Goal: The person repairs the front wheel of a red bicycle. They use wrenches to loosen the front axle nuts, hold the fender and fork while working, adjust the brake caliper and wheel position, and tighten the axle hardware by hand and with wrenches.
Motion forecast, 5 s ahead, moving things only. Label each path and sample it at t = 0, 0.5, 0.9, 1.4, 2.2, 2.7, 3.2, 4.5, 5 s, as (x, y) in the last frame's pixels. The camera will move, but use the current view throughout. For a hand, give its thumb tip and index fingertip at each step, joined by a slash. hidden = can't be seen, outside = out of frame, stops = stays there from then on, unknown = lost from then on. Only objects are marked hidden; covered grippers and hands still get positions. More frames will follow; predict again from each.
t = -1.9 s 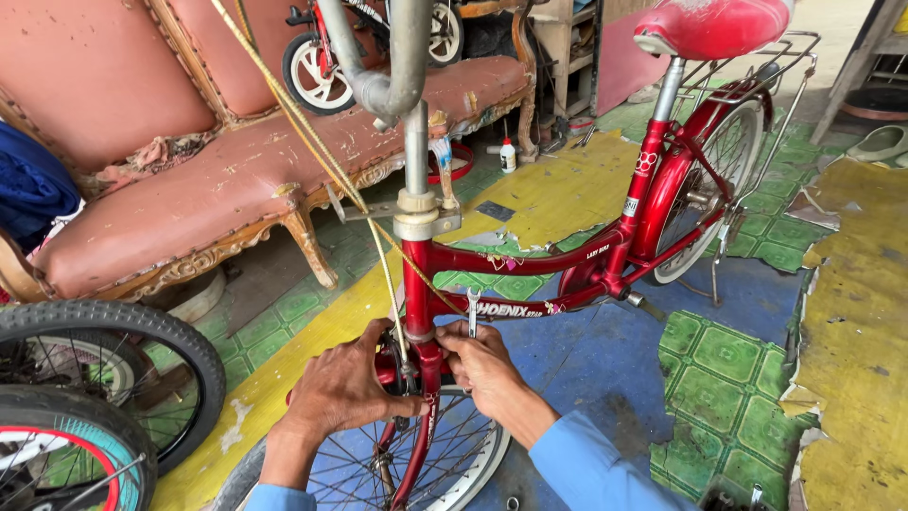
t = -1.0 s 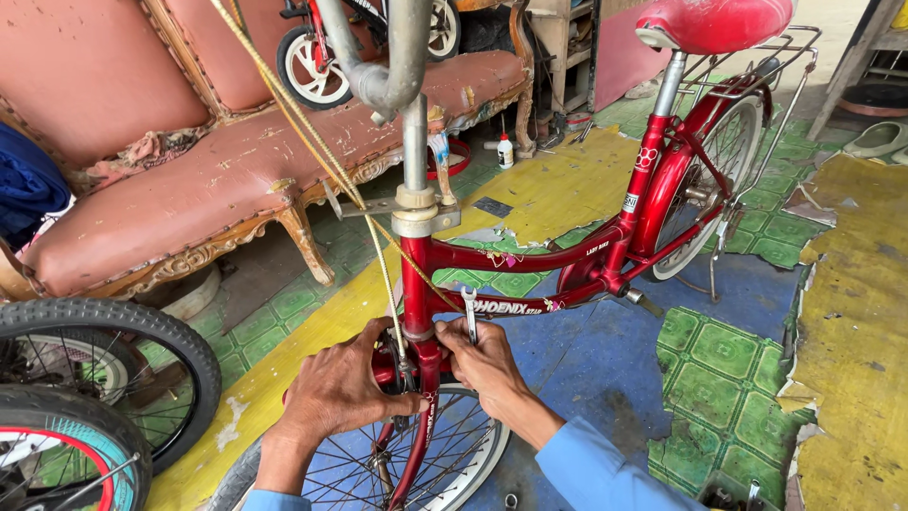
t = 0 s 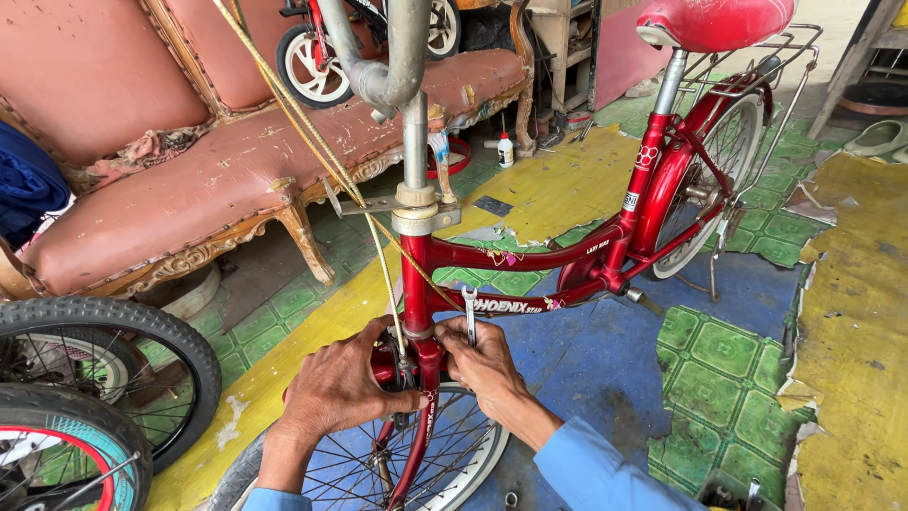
silver open-end wrench: (471, 317) (476, 308) (491, 297) (507, 310) (501, 322) (489, 316) (505, 335) (496, 331) (504, 338)
black brake caliper: (406, 376) (416, 369) (426, 369) (417, 412) (391, 428) (392, 421) (385, 453) (376, 456) (384, 449)
left hand: (422, 406)/(393, 328) (437, 403)/(406, 324) (458, 413)/(402, 316) (472, 473)/(393, 322) (442, 492)/(365, 354) (438, 483)/(368, 355) outside/(360, 361) outside/(353, 351) outside/(357, 350)
right hand: (437, 330)/(433, 339) (445, 322)/(443, 330) (460, 318)/(455, 326) (461, 322)/(468, 363) (457, 333)/(452, 362) (442, 342)/(438, 351) (447, 360)/(439, 370) (440, 352)/(443, 377) (449, 356)/(445, 376)

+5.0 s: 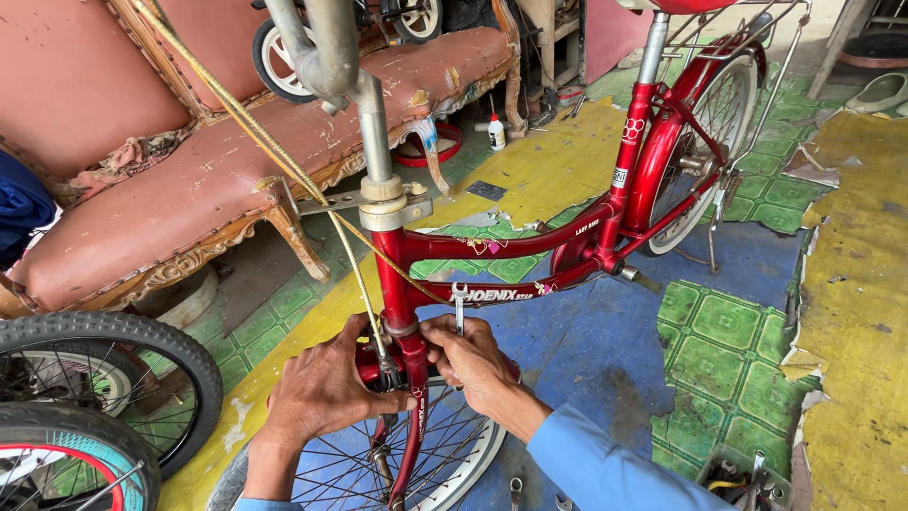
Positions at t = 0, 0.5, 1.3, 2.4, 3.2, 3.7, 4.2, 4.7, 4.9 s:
silver open-end wrench: (460, 311) (458, 310) (463, 306) (472, 307) (478, 300) (477, 300) (483, 298) stops
black brake caliper: (389, 373) (389, 372) (390, 371) (401, 366) (417, 358) (422, 359) (430, 351) stops
left hand: (412, 409)/(370, 323) (412, 405)/(369, 322) (406, 408)/(366, 325) (420, 402)/(379, 324) (439, 396)/(397, 315) (434, 402)/(402, 312) (448, 397)/(413, 306) (443, 373)/(418, 318) (443, 372)/(419, 320)
right hand: (426, 324)/(424, 336) (425, 323)/(425, 335) (436, 327)/(428, 324) (443, 326)/(436, 324) (446, 317)/(443, 324) (447, 314)/(445, 322) (455, 317)/(446, 314) stops

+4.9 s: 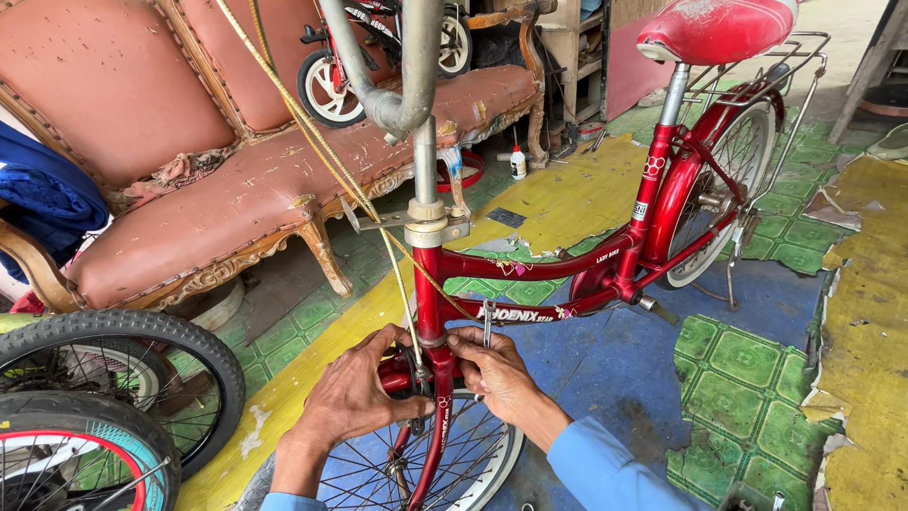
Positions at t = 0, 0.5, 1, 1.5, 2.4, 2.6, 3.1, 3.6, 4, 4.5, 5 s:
silver open-end wrench: (488, 325) (509, 329) (486, 389) (439, 407) (444, 398) (441, 399) (439, 411) (487, 375) (440, 386) stops
black brake caliper: (420, 380) (425, 385) (425, 384) (409, 384) (407, 379) (407, 382) (409, 381) (404, 374) (407, 372) (404, 369) (323, 409)
left hand: (427, 411)/(407, 349) (412, 350)/(421, 335) (410, 357)/(417, 337) (392, 356)/(399, 337) (407, 377)/(400, 331) (405, 388)/(391, 328) (403, 394)/(396, 324) (422, 405)/(388, 340) (416, 400)/(393, 336) (413, 395)/(391, 341) (346, 432)/(319, 371)
right hand: (454, 342)/(448, 343) (478, 341)/(470, 344) (471, 392)/(462, 395) (428, 408)/(426, 397) (429, 400)/(427, 401) (428, 402)/(427, 403) (434, 414)/(430, 403) (473, 371)/(464, 364) (445, 382)/(435, 371) (447, 373)/(434, 361) (448, 374)/(435, 361)

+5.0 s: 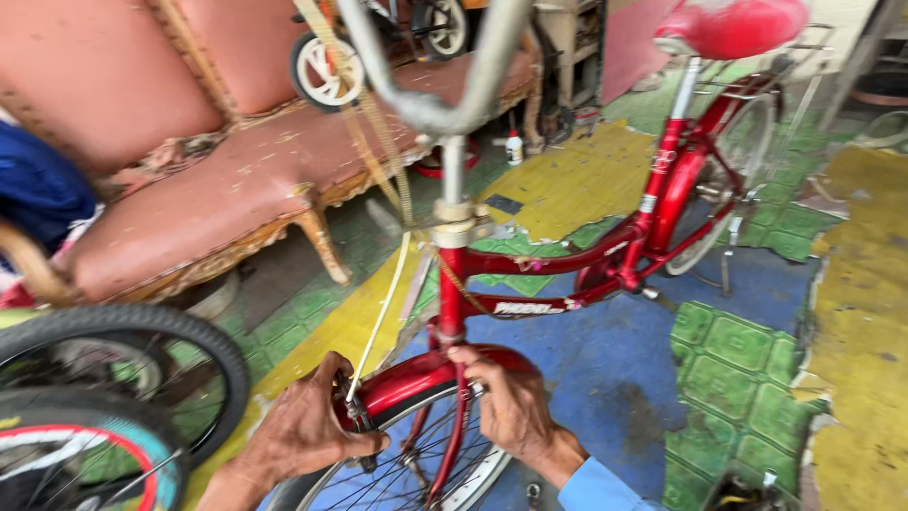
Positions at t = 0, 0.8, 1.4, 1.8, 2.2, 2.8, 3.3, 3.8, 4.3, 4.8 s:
silver open-end wrench: (477, 389) (432, 404) (474, 388) (482, 389) (484, 393) (484, 389) (472, 390) stops
black brake caliper: (356, 419) (339, 465) (378, 457) (392, 461) (392, 459) (403, 448) stops
left hand: (383, 443)/(348, 379) (356, 510)/(360, 414) (380, 490)/(400, 421) (366, 467)/(425, 416) (362, 465)/(426, 420) (413, 471)/(420, 415) stops
right hand: (485, 381)/(474, 369) (401, 421)/(390, 421) (441, 408)/(428, 408) (444, 410)/(433, 405) (446, 410)/(433, 407) (454, 414)/(444, 403) (446, 412)/(443, 400) (453, 414)/(448, 404) stops

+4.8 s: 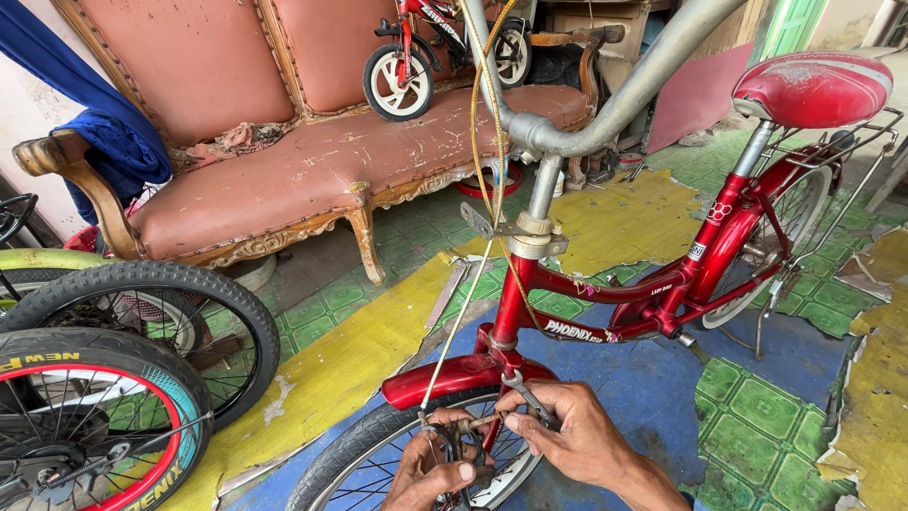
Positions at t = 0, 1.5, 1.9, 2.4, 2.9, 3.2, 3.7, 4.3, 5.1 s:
right hand: (510, 419)/(501, 411) (503, 420)/(500, 414) (501, 425)/(500, 415) (503, 419)/(509, 425) (504, 413)/(514, 440) (501, 413)/(503, 420) (501, 419)/(498, 404) (509, 422)/(506, 411) (510, 417)/(508, 419)

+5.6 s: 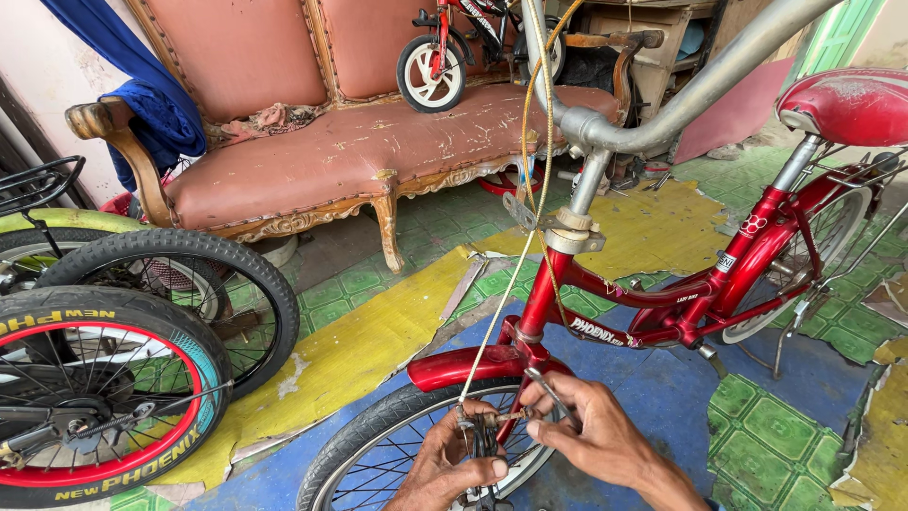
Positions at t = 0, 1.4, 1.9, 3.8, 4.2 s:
silver open-end wrench: (550, 396) (537, 411) (540, 415) (553, 402) (560, 389)
right hand: (531, 424)/(527, 406) (524, 420)/(543, 438) (524, 418)/(540, 434) (530, 400)/(533, 418) (543, 392)/(539, 403)

